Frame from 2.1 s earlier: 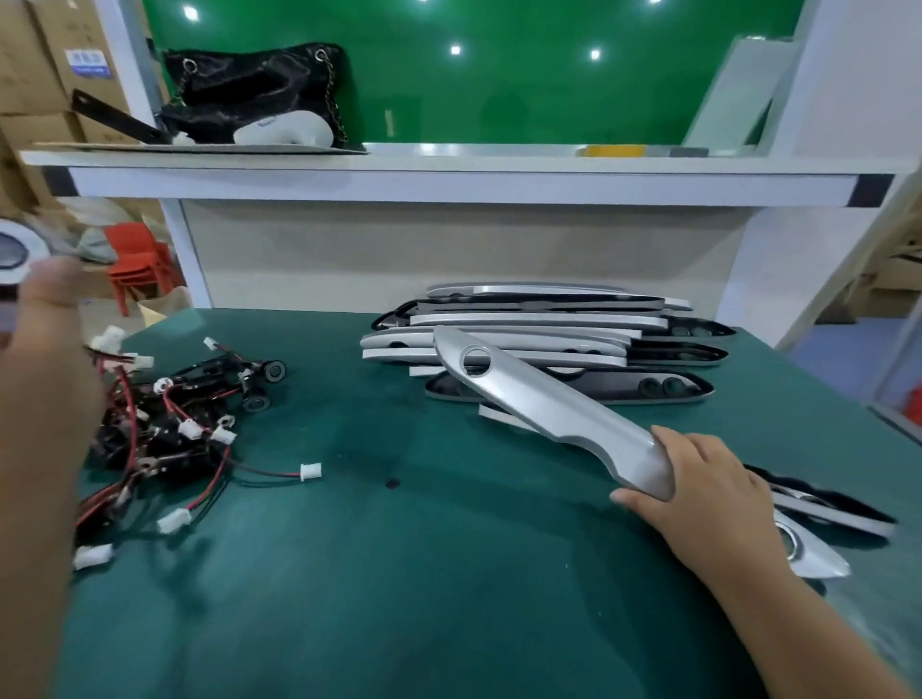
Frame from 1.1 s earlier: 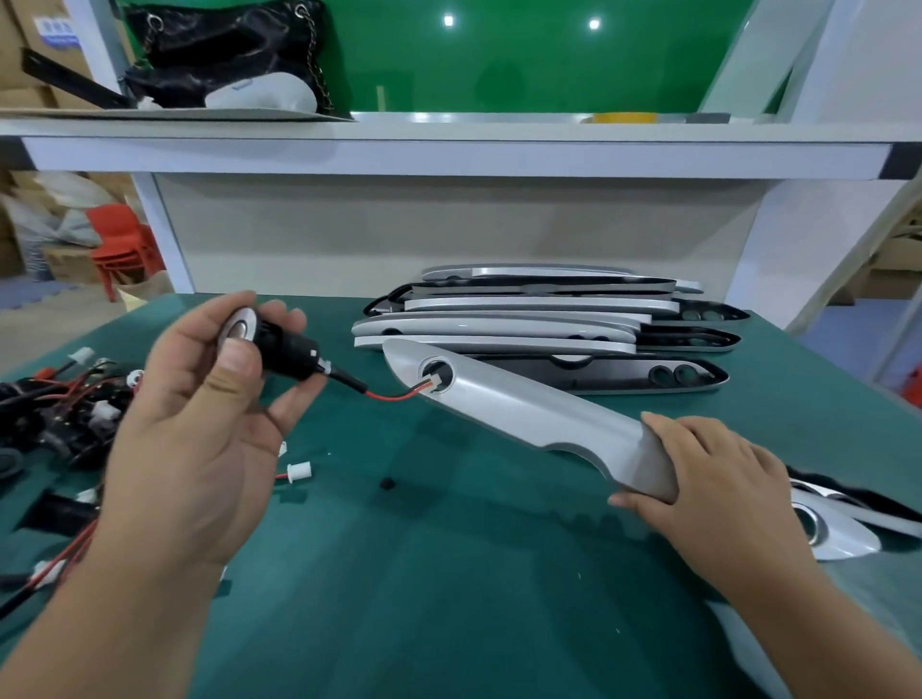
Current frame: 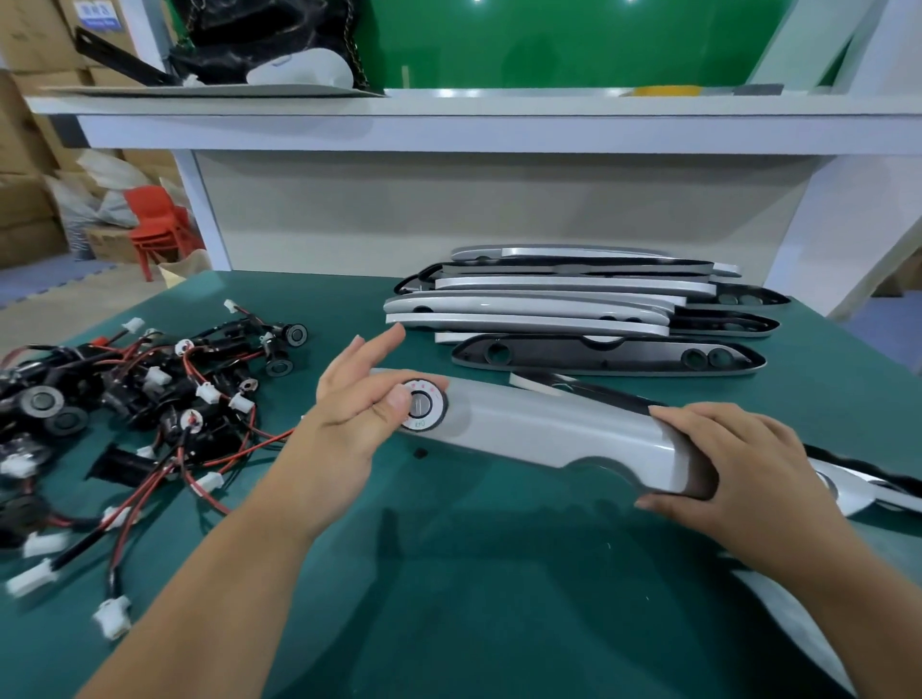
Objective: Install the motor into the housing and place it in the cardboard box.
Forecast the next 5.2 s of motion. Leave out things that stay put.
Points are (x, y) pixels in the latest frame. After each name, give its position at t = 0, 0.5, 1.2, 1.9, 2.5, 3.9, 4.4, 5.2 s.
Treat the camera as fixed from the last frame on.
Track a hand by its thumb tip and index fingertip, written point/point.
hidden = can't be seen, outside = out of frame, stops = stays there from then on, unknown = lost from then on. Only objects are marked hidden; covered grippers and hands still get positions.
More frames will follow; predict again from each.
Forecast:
long silver housing: (619, 440) (610, 459) (656, 469) (687, 479) (623, 474) hidden hidden hidden
black wired motor with silver cap: (419, 405) (439, 419) (486, 428) (492, 439) (450, 440) hidden outside hidden
left hand: (407, 378)/(442, 370) (438, 407)/(403, 346) (475, 417)/(448, 348) (475, 427)/(454, 403) (430, 429)/(419, 393) unknown
right hand: (639, 497)/(646, 415) (625, 522)/(612, 421) (482, 441)/(487, 392) (490, 456)/(535, 417) (659, 533)/(673, 433) unknown

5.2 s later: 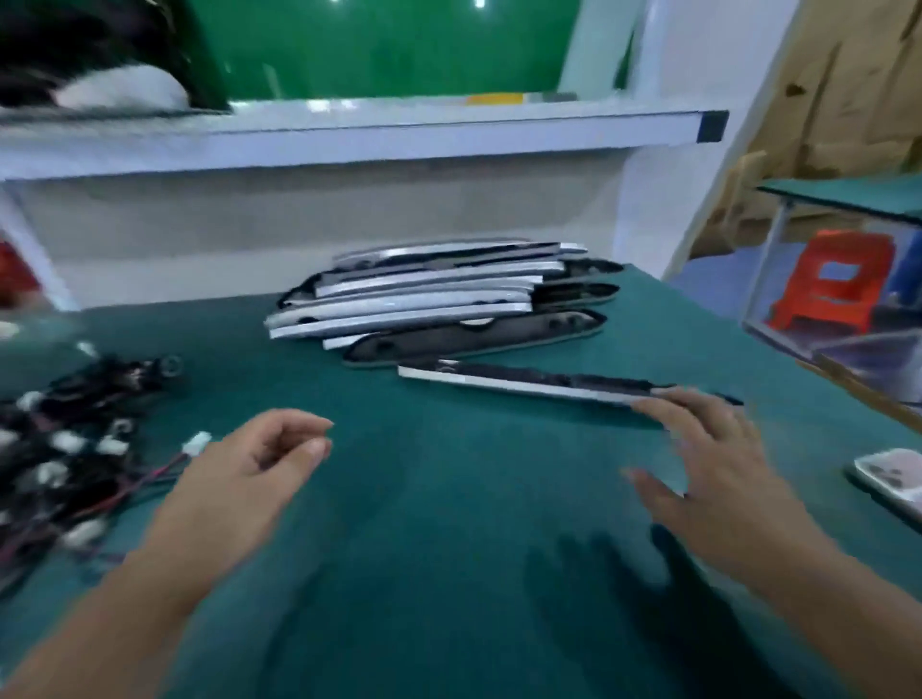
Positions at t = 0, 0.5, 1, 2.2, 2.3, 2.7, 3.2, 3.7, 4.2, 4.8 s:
long silver housing: (569, 385) (568, 412) (519, 501) (465, 419) (463, 420) (460, 419) (452, 408) (446, 394) (439, 414) (419, 432)
black wired motor with silver cap: hidden hidden hidden hidden (3, 235) (158, 290) (208, 315) (268, 359) (257, 428) (221, 444)
left hand: (329, 445)/(344, 434) (274, 458)/(275, 431) (281, 464)/(274, 443) unknown
right hand: (620, 463)/(631, 397) (545, 379)/(555, 399) (469, 474)/(470, 444) (518, 461)/(514, 401) (516, 460)/(513, 401) (518, 460)/(513, 404) (509, 457)/(509, 402) (515, 452)/(507, 391) (507, 473)/(494, 409) (486, 475)/(475, 413)

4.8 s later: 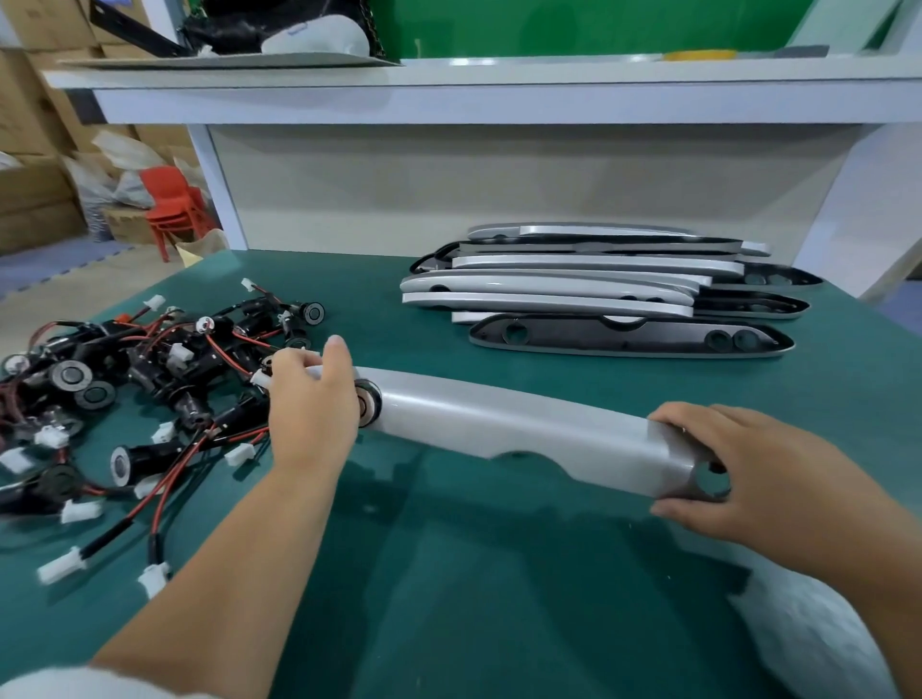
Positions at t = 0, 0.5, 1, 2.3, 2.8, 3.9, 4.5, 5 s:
long silver housing: (540, 429) (596, 428) (697, 454) (742, 482) (745, 485) (770, 505) (751, 471) (645, 460)
black wired motor with silver cap: (363, 404) (435, 387) (522, 417) (534, 440) (545, 452) (563, 469) (526, 409) (467, 396)
left hand: (329, 335)/(329, 359) (425, 372)/(406, 323) (506, 395)/(494, 356) (521, 411)/(505, 402) (528, 423)/(513, 392) (547, 440)/(540, 421) (513, 412)/(487, 349) (456, 379)/(429, 346)
right hand: (651, 516)/(646, 437) (656, 488)/(652, 407) (513, 435)/(517, 390) (539, 442)/(569, 418) (518, 470)/(572, 442) (532, 496)/(581, 456) (490, 439)/(554, 415) (512, 491)/(526, 386)

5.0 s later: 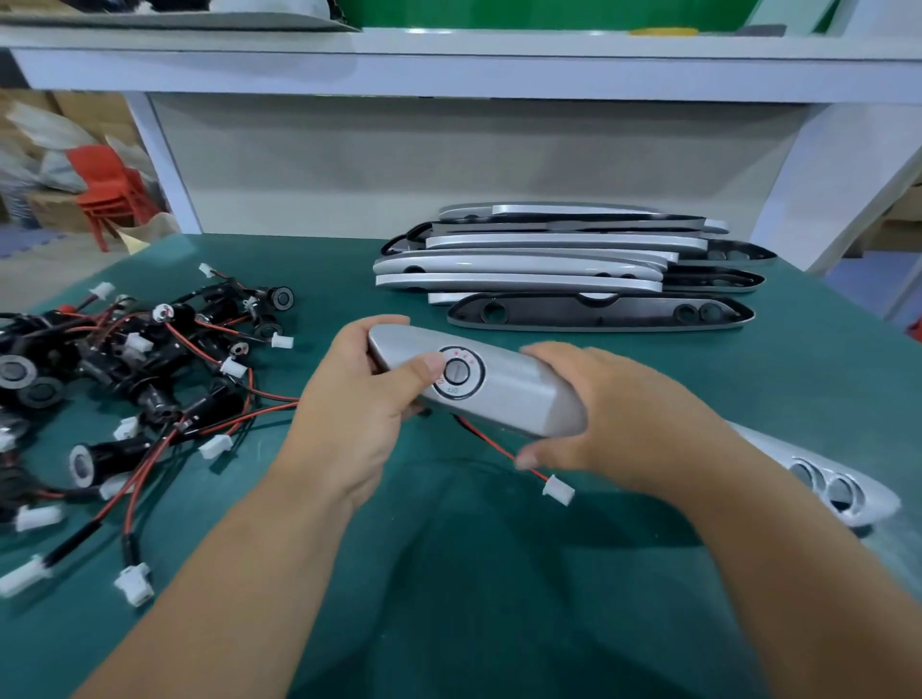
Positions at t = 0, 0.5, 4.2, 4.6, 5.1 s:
long silver housing: (599, 311) (599, 311) (566, 401) (593, 453) (656, 408)
black wired motor with silver cap: (213, 408) (213, 408) (213, 408) (213, 408) (214, 389)
left hand: (446, 355)/(415, 323) (466, 403)/(415, 347) (430, 416)/(438, 379) (430, 430)/(419, 409) unknown
right hand: (507, 463)/(514, 360) (684, 505)/(705, 438) (571, 399)/(586, 408) (602, 497)/(598, 411) (637, 450)/(653, 389)

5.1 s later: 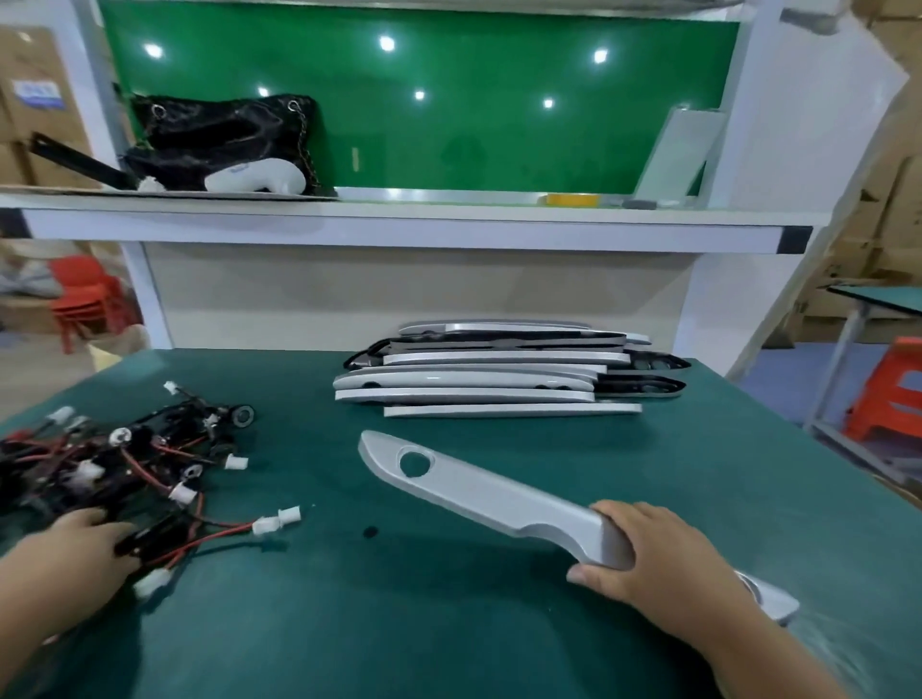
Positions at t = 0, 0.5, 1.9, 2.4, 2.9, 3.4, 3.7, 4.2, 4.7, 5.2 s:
long silver housing: (569, 525) (570, 534) (514, 548) (505, 553) (503, 550) (500, 514) (502, 519) (533, 526) (546, 538) (559, 547)
black wired motor with silver cap: (160, 514) (162, 499) (333, 454) (301, 491) (288, 473) (320, 470) (354, 486) (369, 494) (368, 502) (387, 516)
right hand: (563, 564)/(580, 499) (553, 563)/(575, 503) (518, 603)/(523, 507) (491, 600)/(514, 518) (497, 597)/(519, 509) (504, 568)/(544, 493) (481, 534)/(483, 465) (368, 507)/(391, 466) (375, 523)/(411, 442) (393, 523)/(429, 493)

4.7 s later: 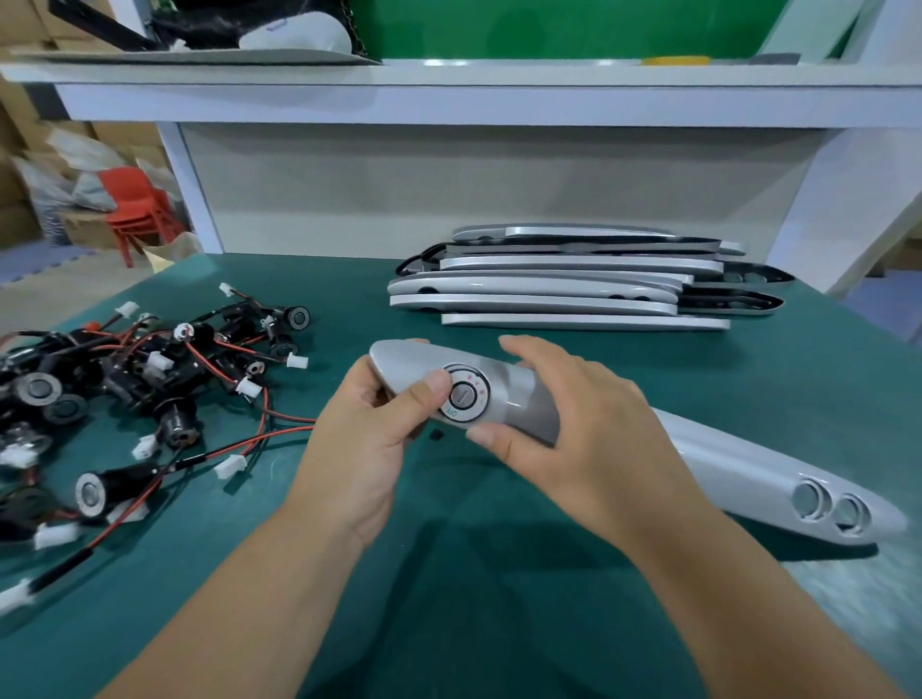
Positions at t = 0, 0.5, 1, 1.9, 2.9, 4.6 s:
long silver housing: (663, 450) (673, 461) (682, 467) (700, 466) (721, 476) hidden
black wired motor with silver cap: (462, 395) (479, 412) (487, 418) (501, 420) (490, 417) hidden
left hand: (446, 380)/(439, 350) (471, 399)/(463, 382) (477, 410)/(473, 396) (455, 388)/(477, 393) (452, 387)/(466, 392) unknown
right hand: (461, 421)/(495, 339) (479, 423)/(509, 397) (492, 418)/(512, 402) (482, 436)/(531, 404) (519, 499)/(546, 386) unknown

